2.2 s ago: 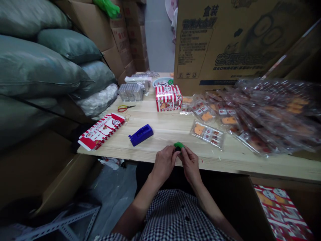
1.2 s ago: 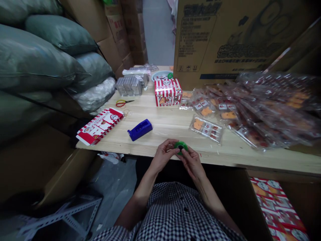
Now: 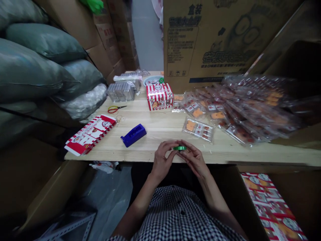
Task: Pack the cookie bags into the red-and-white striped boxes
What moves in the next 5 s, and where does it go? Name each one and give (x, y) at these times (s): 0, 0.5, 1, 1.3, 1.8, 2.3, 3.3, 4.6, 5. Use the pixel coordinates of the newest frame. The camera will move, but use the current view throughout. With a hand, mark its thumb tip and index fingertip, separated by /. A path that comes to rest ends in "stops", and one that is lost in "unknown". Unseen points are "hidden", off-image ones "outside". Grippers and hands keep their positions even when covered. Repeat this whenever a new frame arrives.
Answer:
green tape roll: (179, 148) (200, 148) (194, 149) (189, 152) (187, 149) (185, 158) (183, 164) stops
left hand: (177, 150)/(180, 147) (192, 153)/(194, 145) (188, 150)/(192, 146) (183, 150)/(190, 146) (185, 154)/(185, 148) (181, 160)/(184, 155) (180, 166)/(181, 163) stops
right hand: (184, 153)/(183, 142) (203, 150)/(202, 147) (204, 151)/(197, 146) (196, 153)/(194, 149) (186, 156)/(188, 142) (189, 162)/(190, 157) (185, 168)/(184, 165) (186, 167)/(188, 165) (188, 166)/(190, 164)

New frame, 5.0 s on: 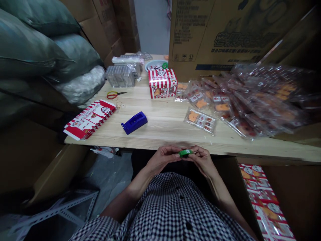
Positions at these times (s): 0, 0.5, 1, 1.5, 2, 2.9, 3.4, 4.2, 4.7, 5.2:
green tape roll: (185, 153) (185, 154) (185, 154) (184, 151) (178, 150) (177, 147) (178, 147) (170, 134) (153, 132) (150, 132)
left hand: (180, 156)/(182, 152) (180, 155)/(181, 153) (181, 157)/(182, 153) (177, 152)/(181, 146) (172, 149)/(176, 150) (173, 144)/(172, 148) (173, 143)/(172, 148) (146, 133)/(145, 134) (145, 131)/(149, 132) (141, 132)/(145, 134)
right hand: (189, 155)/(191, 154) (188, 157)/(189, 155) (188, 157)/(190, 155) (187, 155)/(189, 153) (182, 155)/(181, 150) (181, 151)/(180, 148) (182, 152)/(182, 148) (171, 137)/(170, 134) (154, 135)/(153, 131) (152, 135)/(151, 130)

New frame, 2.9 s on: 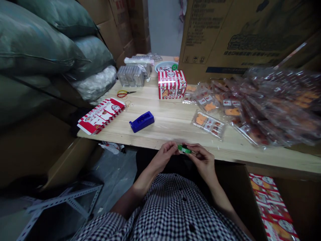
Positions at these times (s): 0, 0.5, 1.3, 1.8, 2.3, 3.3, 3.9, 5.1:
green tape roll: (184, 149) (185, 149) (177, 135) (161, 132) (158, 131) (146, 111) (143, 113) (142, 117)
left hand: (180, 145)/(179, 150) (180, 145)/(179, 149) (154, 132)/(153, 133) (153, 130)/(157, 132) (149, 132)/(153, 133) (126, 112)/(126, 116) (139, 114)/(140, 119) (135, 117)/(135, 119)
right hand: (188, 153)/(187, 150) (189, 154)/(189, 150) (178, 138)/(177, 135) (162, 135)/(161, 131) (160, 134)/(160, 130) (146, 111)/(146, 111) (143, 113)/(143, 112) (145, 117)/(143, 117)

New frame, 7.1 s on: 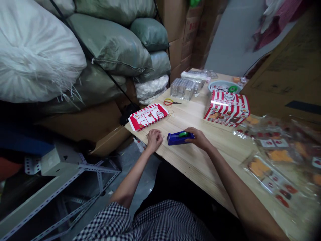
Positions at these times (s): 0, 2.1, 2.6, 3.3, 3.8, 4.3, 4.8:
flat red-and-white striped box: (148, 116) (148, 116) (148, 116) (149, 99) (227, 216) (231, 209) (232, 205)
left hand: (162, 139)/(163, 140) (176, 104)/(174, 102) (171, 116)/(167, 110) (142, 110)/(144, 107) (233, 220)/(222, 186) (241, 210)/(234, 191) (230, 191)/(222, 171)
right hand: (185, 140)/(183, 133) (217, 171)/(214, 163) (215, 185)/(212, 177) (221, 212)/(218, 198) (262, 232)/(251, 208) (255, 220)/(252, 201) (236, 206)/(247, 200)

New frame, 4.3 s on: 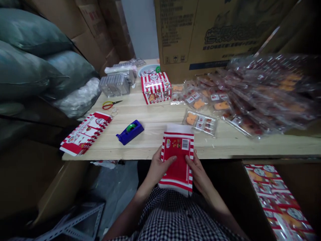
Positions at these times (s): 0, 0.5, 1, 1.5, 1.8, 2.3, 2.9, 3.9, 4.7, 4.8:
flat red-and-white striped box: (177, 160) (178, 157) (176, 159) (175, 166) (174, 167) (174, 174) (174, 180) (174, 178) stops
left hand: (177, 157)/(174, 147) (169, 150)/(164, 139) (173, 158)/(168, 143) (166, 153)/(159, 139) (162, 149)/(162, 142) (159, 153)/(159, 147) (159, 157)/(160, 158) (161, 152)/(160, 151) (166, 155)/(170, 151) (167, 154)/(170, 149)
right hand: (186, 156)/(186, 145) (178, 156)/(185, 147) (186, 159)/(184, 147) (177, 160)/(182, 148) (175, 162)/(179, 151) (184, 154)/(184, 140) (182, 154)/(178, 152) (181, 152)/(178, 143) (182, 153)/(181, 153) (181, 153)/(177, 147)

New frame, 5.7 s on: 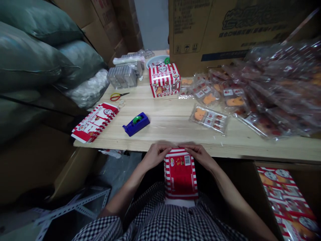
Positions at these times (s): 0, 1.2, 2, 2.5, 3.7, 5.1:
green tape roll: (137, 120) (137, 120) (136, 120) (129, 115) stops
blue tape dispenser: (136, 125) (136, 125) (135, 125) (129, 120) stops
flat red-and-white striped box: (181, 174) (174, 174) (175, 171) (171, 171) (162, 165) (167, 133)
left hand: (172, 149)/(176, 151) (165, 157)/(174, 152) (131, 133)/(128, 127) (127, 124)/(123, 126) (157, 157)/(142, 136) (180, 122)/(180, 120)
right hand: (185, 149)/(180, 146) (182, 159)/(176, 151) (185, 155)/(182, 149) (181, 153)/(179, 147) (168, 165)/(162, 159) (205, 121)/(207, 116)

